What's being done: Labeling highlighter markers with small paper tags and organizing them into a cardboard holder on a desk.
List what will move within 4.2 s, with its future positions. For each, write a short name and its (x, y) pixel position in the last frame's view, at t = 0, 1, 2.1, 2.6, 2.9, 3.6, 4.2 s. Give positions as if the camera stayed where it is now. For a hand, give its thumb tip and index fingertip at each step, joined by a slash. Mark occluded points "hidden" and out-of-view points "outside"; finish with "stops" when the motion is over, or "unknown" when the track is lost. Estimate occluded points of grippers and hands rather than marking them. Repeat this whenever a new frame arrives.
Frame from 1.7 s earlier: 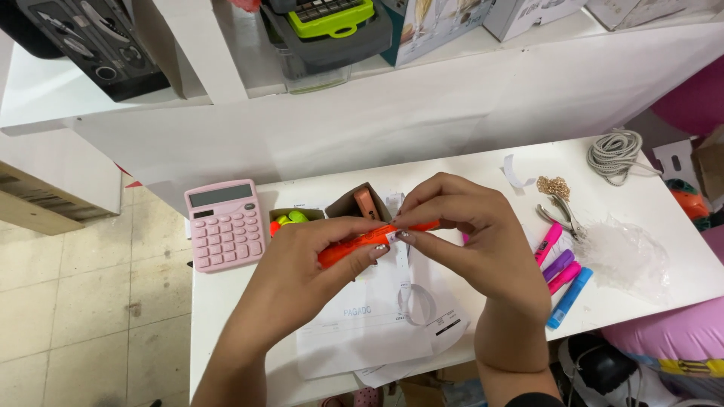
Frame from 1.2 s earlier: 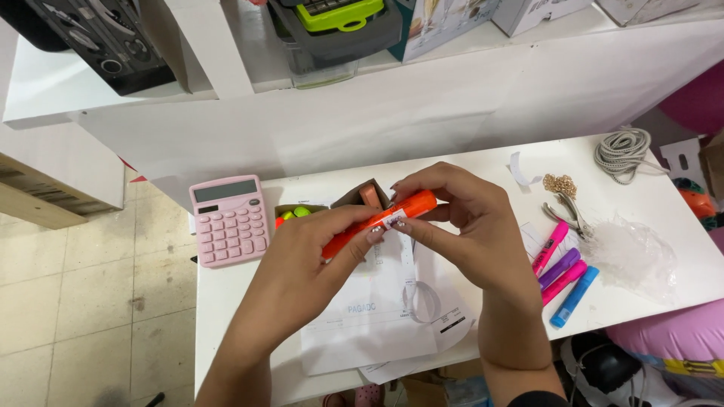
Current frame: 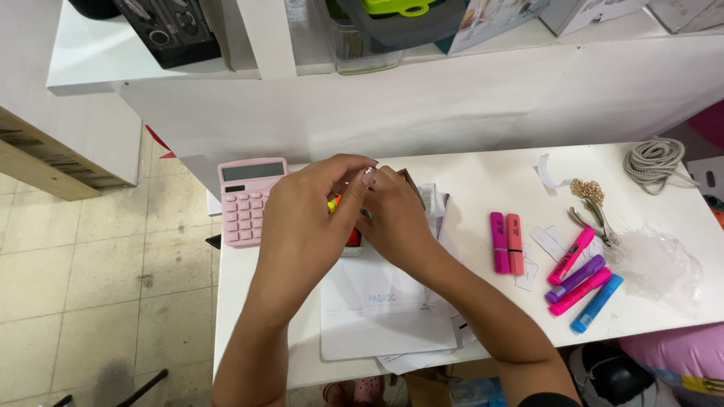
purple ballpoint pen: (442, 215) (442, 215) (482, 249) (447, 238) (449, 231) stops
curled white label strip: (434, 215) (454, 271) (440, 271) (443, 273) (432, 211) stops
left hand: (368, 174)/(376, 168) (458, 236)/(457, 234) (427, 278)/(439, 267) (431, 275)/(446, 267) (440, 279)/(452, 279) (504, 278)/(516, 271) (580, 251)/(578, 241)
right hand: (361, 208)/(347, 202) (463, 233)/(458, 222) (462, 249)/(455, 246) (453, 255)/(462, 263) (553, 251)/(576, 256) (559, 262)/(586, 271) (554, 275)/(570, 274)

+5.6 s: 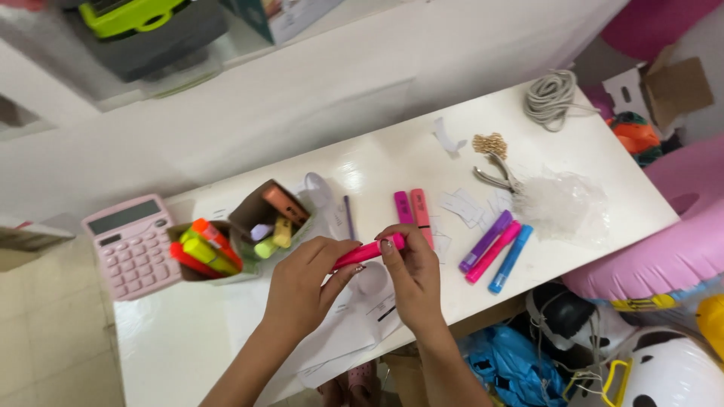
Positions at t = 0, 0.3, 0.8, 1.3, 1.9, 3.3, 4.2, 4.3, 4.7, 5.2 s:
slim neon pink highlighter: (368, 251) (315, 267) (301, 289) (291, 284) (271, 291) stops
purple ballpoint pen: (350, 219) (350, 219) (350, 219) (350, 219) (350, 219) (350, 219) (352, 229) (350, 218) (341, 239) (361, 245)
curled white label strip: (324, 206) (324, 206) (324, 206) (338, 236) (345, 235) (347, 253) (340, 256) (339, 256) (328, 250) (328, 244)
left hand: (356, 263)/(357, 245) (300, 283)/(302, 262) (275, 312)/(278, 296) (274, 306)/(271, 290) (333, 299)/(345, 270) (328, 303)/(340, 275) (330, 305)/(332, 274) (332, 307)/(332, 275) (330, 304)/(326, 281) (331, 305)/(329, 275)
right hand: (386, 241)/(379, 237) (333, 248)/(325, 241) (306, 285)/(297, 275) (331, 269)/(343, 264) (356, 278)/(357, 280) (351, 278)/(345, 263) (351, 257)/(364, 259) (353, 255)/(361, 259) (323, 271)/(317, 276) (330, 267)/(323, 267)

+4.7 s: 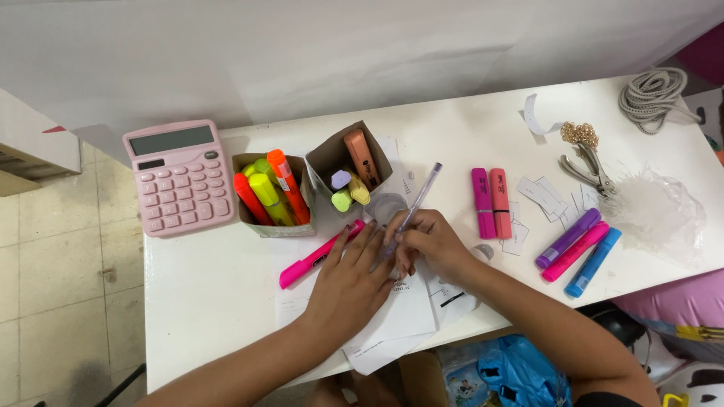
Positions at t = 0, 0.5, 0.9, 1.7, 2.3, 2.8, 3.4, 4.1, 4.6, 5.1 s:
purple ballpoint pen: (414, 208) (433, 219) (434, 229) (430, 228) (430, 228) (431, 226) (430, 223) (433, 223) (454, 204) (421, 193)
right hand: (396, 239)/(389, 243) (399, 238)/(391, 236) (400, 241)/(399, 247) (398, 241)/(397, 248) (400, 240)/(398, 245) (402, 240)/(403, 246) (402, 239)/(404, 245) (402, 237)/(406, 243) (414, 225)/(414, 229) (407, 232)/(431, 244)

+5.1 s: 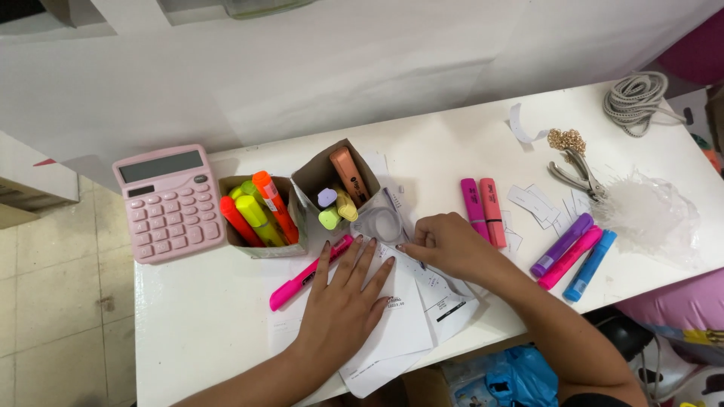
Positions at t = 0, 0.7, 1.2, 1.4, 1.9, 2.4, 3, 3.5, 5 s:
slim neon pink highlighter: (310, 274) (310, 274) (310, 274) (310, 274) (310, 274) (310, 274) (310, 274) (336, 249) (383, 251)
curled white label strip: (388, 241) (384, 244) (379, 248) (369, 250) (367, 250) (377, 247) (369, 244) (373, 225) (397, 214)
left hand: (389, 297)/(390, 258) (385, 294)/(387, 263) (365, 265)/(375, 262) (362, 261)/(367, 274) (361, 263)/(360, 285) (365, 263)/(368, 276) (361, 258)/(366, 267) (343, 269)/(323, 258) (368, 268)/(361, 250)
right hand: (398, 245)/(423, 257) (385, 261)/(377, 242) (390, 251)/(386, 232) (382, 267)/(372, 251) (377, 266)/(372, 262) (378, 270)/(382, 271) (376, 276)/(381, 277) (383, 251)/(369, 227) (398, 256)/(392, 254)

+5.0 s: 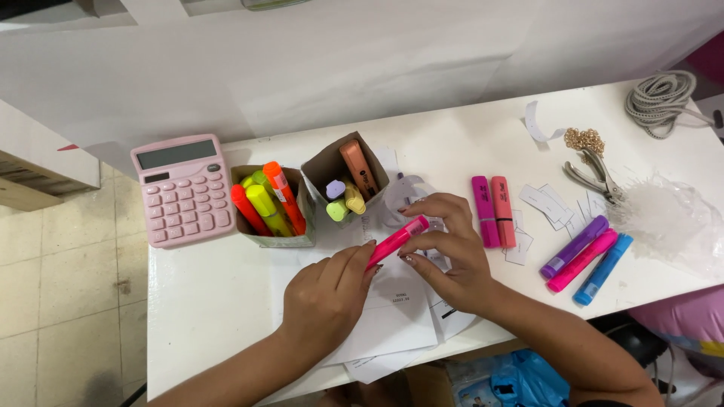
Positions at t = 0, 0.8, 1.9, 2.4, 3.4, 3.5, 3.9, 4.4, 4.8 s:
slim neon pink highlighter: (390, 245) (389, 256) (395, 262) (387, 259) (349, 222) (326, 205) (287, 204) (266, 194) (259, 186)
left hand: (375, 263)/(369, 244) (382, 271)/(374, 253) (375, 277)/(383, 257) (375, 272)/(381, 251) (371, 355)/(360, 383) (387, 384)/(387, 393) (367, 325)/(370, 326) (248, 210)/(246, 178) (262, 190)/(244, 171)
right hand: (405, 252)/(400, 250) (403, 247)/(402, 233) (401, 265)/(399, 248) (399, 262)/(394, 242) (326, 252)/(318, 244) (300, 227)/(293, 211) (278, 228)/(289, 206) (278, 215)/(245, 161) (286, 206)/(239, 156)

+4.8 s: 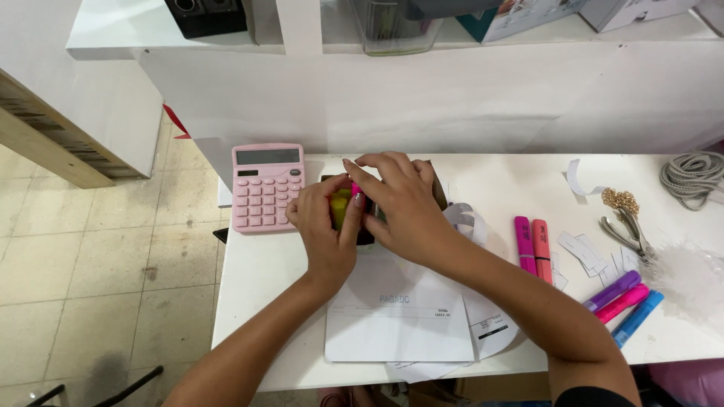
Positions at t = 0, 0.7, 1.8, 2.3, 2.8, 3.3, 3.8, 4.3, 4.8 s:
slim neon pink highlighter: (356, 192) (366, 209) stops
purple ballpoint pen: (469, 231) (469, 231) (469, 231) (469, 231) (469, 231) (469, 231) (469, 232) (468, 231) (509, 225)
curled white label strip: (466, 227) (466, 227) (514, 259) (472, 267) (470, 261) (469, 262) (461, 261) (463, 255) (469, 260)
left hand: (360, 195)/(347, 178) (378, 216)/(377, 210) (466, 271)/(483, 243) (467, 302)/(469, 307) (441, 308)/(449, 269) (445, 317)/(459, 281) (450, 318)/(465, 283) (447, 300)/(459, 276) (456, 318)/(468, 288)
right hand: (369, 213)/(345, 165) (421, 233)/(405, 199) (499, 282)/(488, 305) (474, 288)/(498, 309) (477, 285)/(513, 305) (473, 271)/(489, 279) (469, 258)/(478, 266) (470, 262)/(480, 270) (496, 246)/(488, 246)

